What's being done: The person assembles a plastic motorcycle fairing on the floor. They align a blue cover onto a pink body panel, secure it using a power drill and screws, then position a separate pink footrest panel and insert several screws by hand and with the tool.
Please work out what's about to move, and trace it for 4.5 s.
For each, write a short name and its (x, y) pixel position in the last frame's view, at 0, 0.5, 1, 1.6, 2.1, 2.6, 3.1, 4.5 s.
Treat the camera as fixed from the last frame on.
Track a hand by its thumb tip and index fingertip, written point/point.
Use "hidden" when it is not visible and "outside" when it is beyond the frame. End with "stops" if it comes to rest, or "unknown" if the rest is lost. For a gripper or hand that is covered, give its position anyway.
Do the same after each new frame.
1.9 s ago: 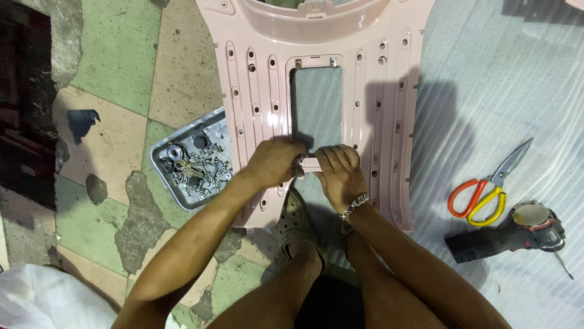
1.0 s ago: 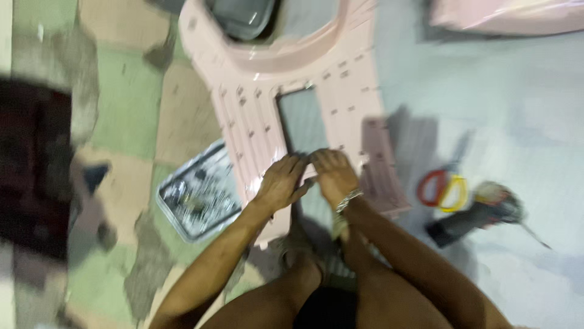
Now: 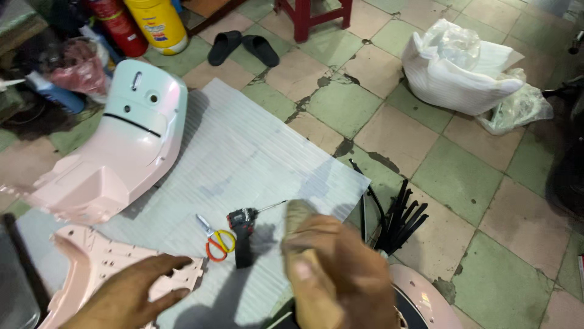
left hand: (176, 296)/(181, 266) (252, 175)/(252, 153) outside outside outside outside (557, 1)/(550, 13) outside
right hand: (299, 264)/(294, 246) (267, 164)/(267, 160) (395, 86)/(386, 91) outside outside outside outside outside

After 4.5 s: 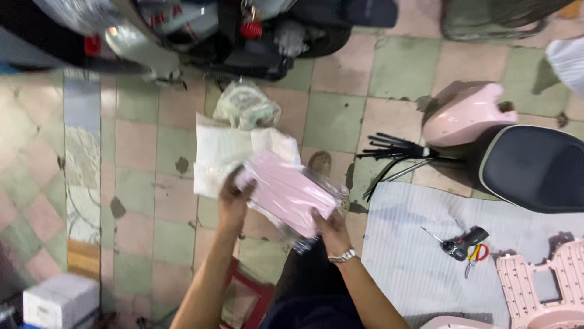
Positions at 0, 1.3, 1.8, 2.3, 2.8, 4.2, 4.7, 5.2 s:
small pink rectangular cover plate: (288, 193) outside outside outside outside outside outside outside
clear plastic wrapper: (292, 196) outside outside outside outside outside outside outside
left hand: (255, 181)/(243, 165) outside outside outside outside outside outside outside
right hand: (315, 213)/(318, 202) outside outside outside outside outside outside/(575, 286) outside

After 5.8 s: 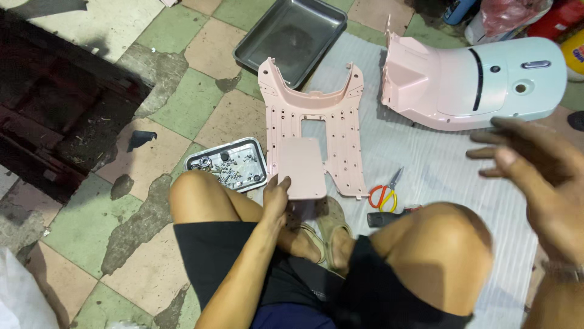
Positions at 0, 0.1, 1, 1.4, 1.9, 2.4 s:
small pink rectangular cover plate: (302, 167) (299, 164) (315, 130) stops
left hand: (290, 178)/(287, 172) (293, 172)/(291, 167) (315, 152)/(306, 135) (316, 154)/(308, 137) (313, 155)/(308, 142) (285, 131)/(271, 130)
right hand: (489, 154)/(491, 127) (456, 134)/(451, 121) (323, 153)/(327, 142) (321, 156)/(327, 145) (320, 155)/(324, 143) (376, 174)/(389, 168)

